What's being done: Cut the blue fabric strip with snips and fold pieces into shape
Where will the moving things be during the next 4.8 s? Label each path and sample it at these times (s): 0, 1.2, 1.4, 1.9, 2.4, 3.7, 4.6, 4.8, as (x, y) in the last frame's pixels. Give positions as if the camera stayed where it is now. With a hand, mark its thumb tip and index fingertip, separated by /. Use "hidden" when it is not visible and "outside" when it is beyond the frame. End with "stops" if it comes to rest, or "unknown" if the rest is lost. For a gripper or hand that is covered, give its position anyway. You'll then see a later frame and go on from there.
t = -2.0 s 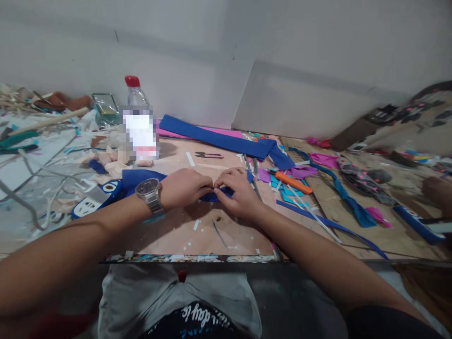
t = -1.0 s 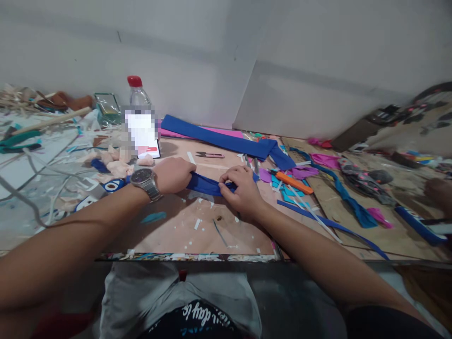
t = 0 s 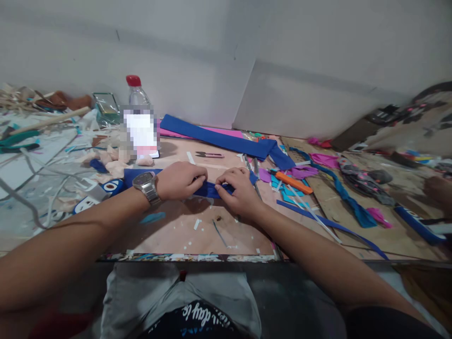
blue fabric strip: (208, 190) (208, 188) (210, 191) (210, 197) (206, 195) (201, 202) (194, 203) (192, 203)
left hand: (204, 178)/(202, 182) (200, 179)/(202, 179) (204, 185)/(205, 188) (210, 193)/(202, 197) (206, 200)/(203, 198) (209, 196)/(201, 196) (205, 193)/(203, 200) (206, 189)/(203, 198)
right hand: (217, 186)/(217, 187) (217, 185)/(217, 186) (216, 186)/(216, 187) (214, 189)/(213, 190) (213, 191)/(212, 192) (217, 188)/(216, 189) (213, 192)/(211, 194) (213, 192)/(212, 196)

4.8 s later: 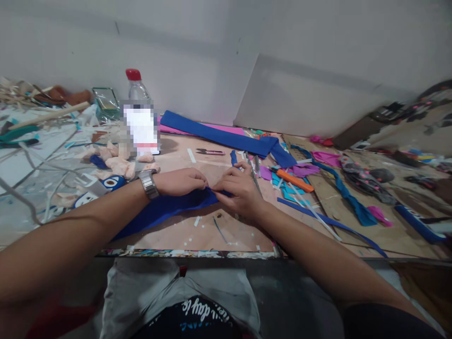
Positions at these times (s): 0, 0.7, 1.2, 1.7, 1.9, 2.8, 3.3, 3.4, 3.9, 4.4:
blue fabric strip: (192, 200) (196, 198) (211, 191) (212, 190) (213, 190) (210, 189) (209, 188) (208, 188) (205, 195) (205, 197)

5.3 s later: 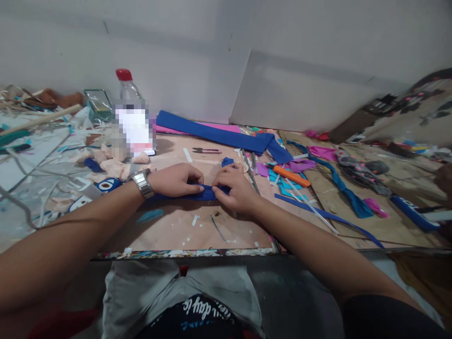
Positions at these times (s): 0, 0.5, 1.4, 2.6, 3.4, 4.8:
blue fabric strip: (206, 194) (206, 193) (199, 199) (192, 195) (205, 192) (207, 188)
right hand: (214, 188)/(216, 193) (213, 188)/(214, 193) (208, 190)/(205, 191) (209, 188)/(206, 189) (210, 187)/(208, 187) (213, 185)/(213, 185)

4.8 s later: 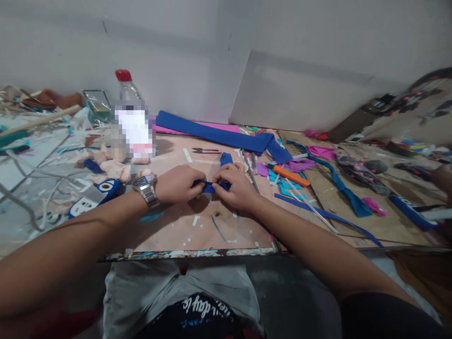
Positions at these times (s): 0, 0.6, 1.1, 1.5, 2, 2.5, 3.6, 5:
blue fabric strip: (208, 188) (199, 196) (205, 197) (204, 195) (202, 198) (196, 198) (205, 191) (206, 187)
left hand: (202, 186)/(200, 191) (208, 189)/(202, 200) (211, 191)/(204, 198) (209, 188)/(200, 196) (208, 192)/(201, 199) (199, 192)/(208, 204) (206, 186)/(200, 194) (206, 190)/(204, 188)
right hand: (214, 185)/(214, 186) (212, 188)/(212, 189) (212, 189)/(213, 193) (211, 189)/(210, 190) (209, 189)/(208, 191) (209, 190)/(207, 193) (209, 187)/(209, 187) (214, 185)/(213, 186)

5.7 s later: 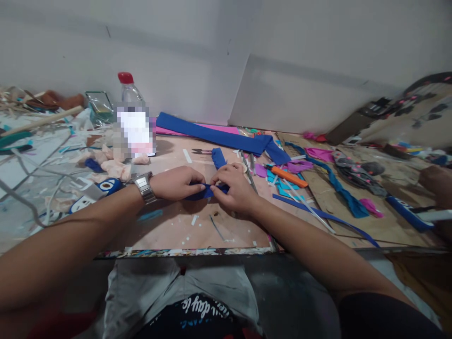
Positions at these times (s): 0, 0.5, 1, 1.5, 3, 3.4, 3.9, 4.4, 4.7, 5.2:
blue fabric strip: (206, 191) (203, 186) (204, 189) (201, 198) (196, 197) (197, 197) (203, 191) (208, 187) stops
left hand: (206, 188)/(200, 194) (192, 178)/(197, 183) (200, 185)/(195, 188) (206, 191)/(195, 198) (200, 189)/(201, 198) (208, 187)/(200, 198) (206, 185)/(200, 192) (206, 184)/(201, 187) (206, 183)/(202, 187) (207, 189)/(202, 191)
right hand: (213, 187)/(213, 188) (214, 183)/(215, 185) (213, 185)/(213, 187) (208, 190)/(209, 191) (207, 190)/(203, 192) (207, 189)/(204, 189) (208, 186)/(206, 186) (211, 184)/(209, 184) stops

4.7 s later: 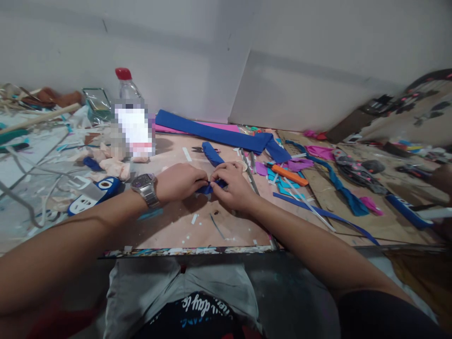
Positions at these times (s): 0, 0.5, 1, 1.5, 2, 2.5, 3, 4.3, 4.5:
left hand: (207, 181)/(202, 185) (208, 188)/(202, 190) (206, 191)/(197, 192) (206, 191)/(194, 193) (209, 184)/(199, 191) (208, 186)/(199, 193) (205, 189)/(197, 196) (209, 184)/(203, 189) (209, 182)/(203, 187)

